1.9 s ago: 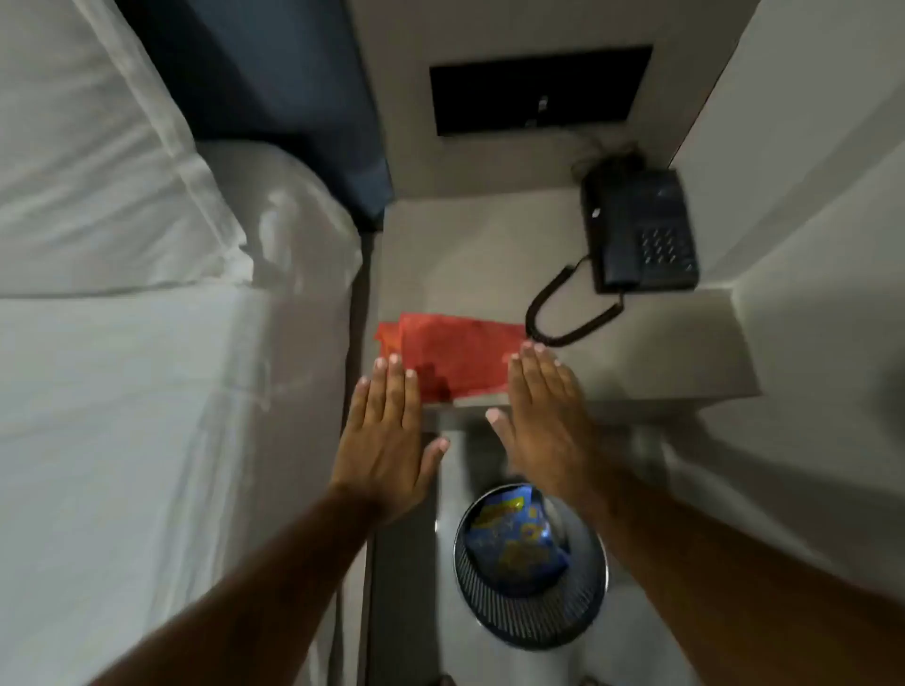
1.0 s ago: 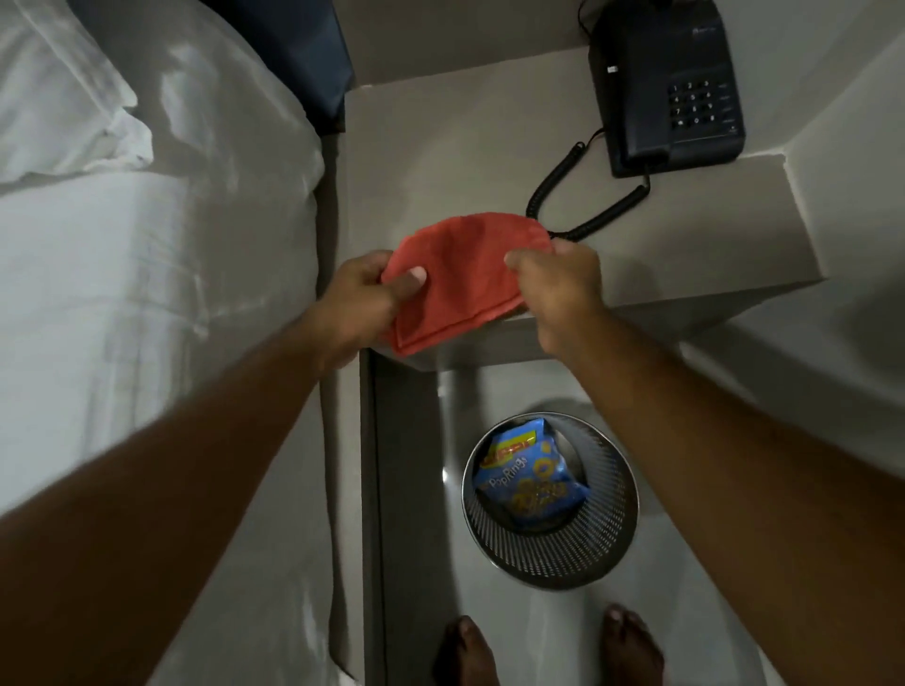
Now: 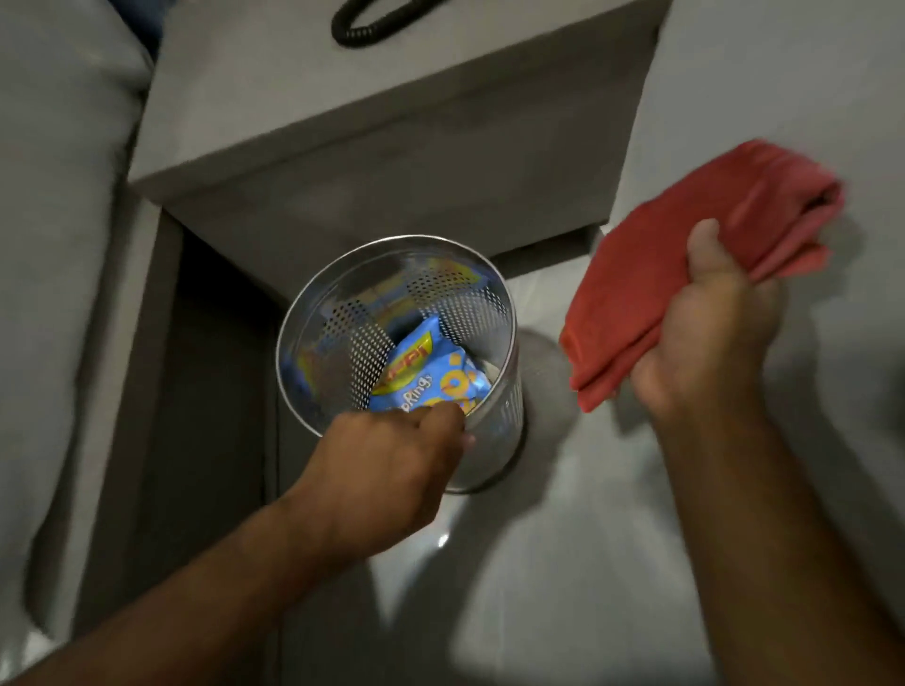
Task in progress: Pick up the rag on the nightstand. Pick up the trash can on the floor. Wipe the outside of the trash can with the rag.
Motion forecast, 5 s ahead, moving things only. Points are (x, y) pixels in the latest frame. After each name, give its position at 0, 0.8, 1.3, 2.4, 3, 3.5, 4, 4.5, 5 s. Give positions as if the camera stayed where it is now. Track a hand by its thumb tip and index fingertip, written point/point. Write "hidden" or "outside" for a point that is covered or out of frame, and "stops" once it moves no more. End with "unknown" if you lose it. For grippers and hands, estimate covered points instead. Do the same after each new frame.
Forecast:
red rag: (690, 262) (406, 318) (563, 344) (405, 389) (456, 372) (534, 331) (516, 370) (455, 360) (624, 352)
perforated steel trash can: (403, 361) (416, 389) (418, 380) (425, 389) (432, 375) (461, 351) (503, 412) (477, 394) (480, 368)
left hand: (458, 441)/(437, 441) (309, 275)/(317, 319) (316, 271)/(324, 319) (314, 285)/(328, 312) (351, 246)/(342, 280) (366, 303)/(350, 352) (377, 318)/(383, 360) (351, 308)/(369, 330) (351, 323)/(369, 363)
right hand: (687, 204)/(710, 210) (318, 341)/(347, 276) (510, 312)/(514, 354) (298, 408)/(327, 335) (364, 383)/(403, 312) (458, 294)/(497, 271) (436, 375)/(468, 327) (376, 389)/(409, 325) (562, 321)/(594, 316)

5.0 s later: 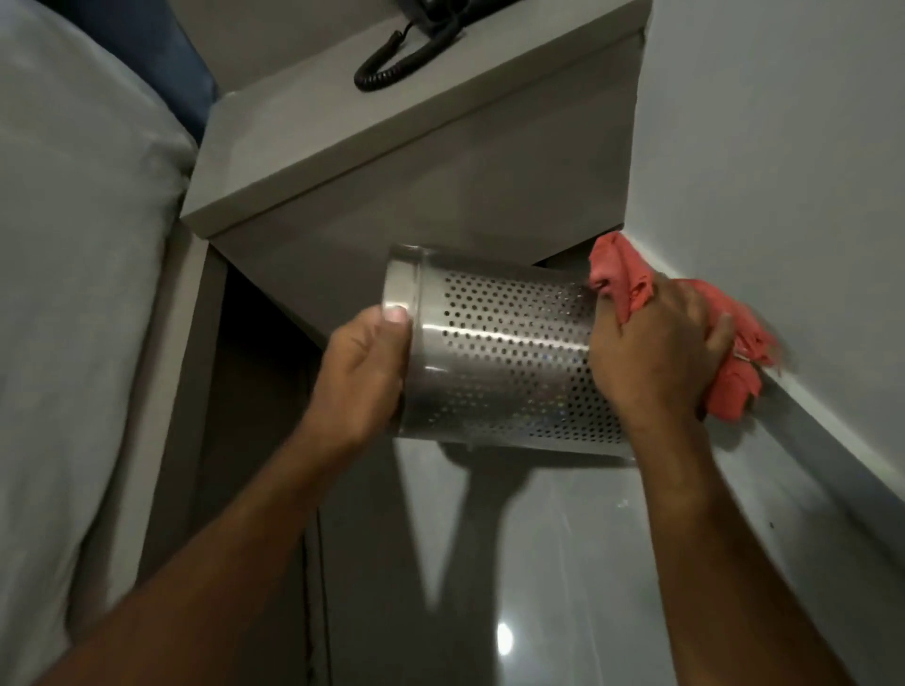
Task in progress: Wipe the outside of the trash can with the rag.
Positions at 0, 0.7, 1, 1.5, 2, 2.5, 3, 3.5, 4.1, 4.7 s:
red rag: (682, 314) (684, 336) (471, 327) (679, 315) (497, 306) (488, 303) (620, 292) (617, 291) (590, 276) (513, 349)
perforated steel trash can: (530, 354) (521, 376) (512, 383) (525, 348) (521, 368) (521, 368) (526, 385) (531, 362) (539, 363) (524, 360)
left hand: (399, 301)/(419, 346) (380, 277)/(399, 314) (389, 291)/(399, 324) (384, 298)/(406, 364) (373, 287)/(397, 318) (387, 274)/(405, 321) (396, 265)/(419, 289) (438, 317)/(449, 311) (447, 287)/(477, 299) (372, 266)/(411, 308)
right hand: (610, 288)/(640, 287) (595, 328)/(632, 291) (380, 362)/(399, 301) (597, 287)/(629, 282) (436, 334)/(450, 280) (423, 333)/(441, 269) (537, 280)/(549, 283) (542, 274)/(564, 266) (514, 257)/(531, 256) (440, 407)/(448, 312)

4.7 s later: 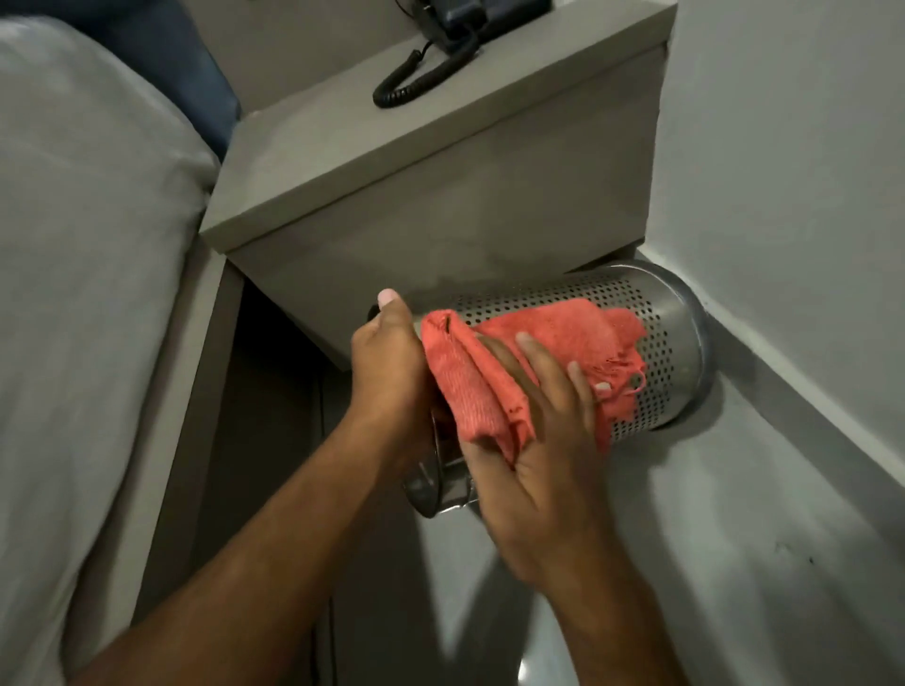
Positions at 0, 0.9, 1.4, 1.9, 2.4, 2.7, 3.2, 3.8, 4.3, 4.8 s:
red rag: (534, 368) (545, 330) (521, 292) (565, 339) (713, 334) (589, 291) (635, 356) (609, 345) (689, 365) (600, 334)
perforated steel trash can: (544, 379) (567, 359) (559, 405) (547, 402) (549, 342) (574, 358) (505, 390) (495, 389) (515, 409) (514, 390)
left hand: (389, 281)/(428, 324) (415, 269)/(478, 298) (427, 261)/(467, 315) (383, 237)/(414, 263) (489, 361)/(508, 416) (502, 279)/(517, 344) (421, 242)/(444, 270) (410, 352)/(437, 396) (394, 294)/(415, 325) (400, 293)/(449, 332)
right hand: (457, 429)/(466, 328) (463, 360)/(495, 280) (436, 270)/(441, 268) (475, 329)/(508, 275) (647, 297)/(665, 299) (515, 289)/(538, 230) (541, 354)/(574, 293) (522, 332)/(557, 300) (603, 352)/(643, 319) (520, 323)/(557, 297)

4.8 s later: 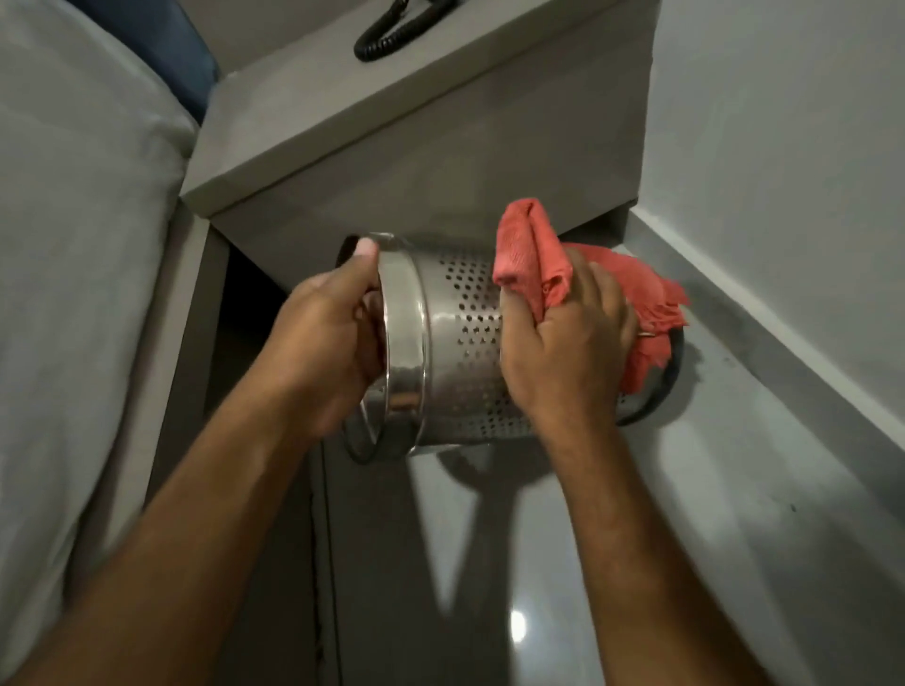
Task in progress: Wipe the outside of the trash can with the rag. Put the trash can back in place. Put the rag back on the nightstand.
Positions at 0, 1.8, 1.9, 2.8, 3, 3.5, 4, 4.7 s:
red rag: (588, 286) hidden (681, 381) (818, 89) outside hidden outside (255, 77)
perforated steel trash can: (502, 344) hidden (542, 280) (513, 251) stops

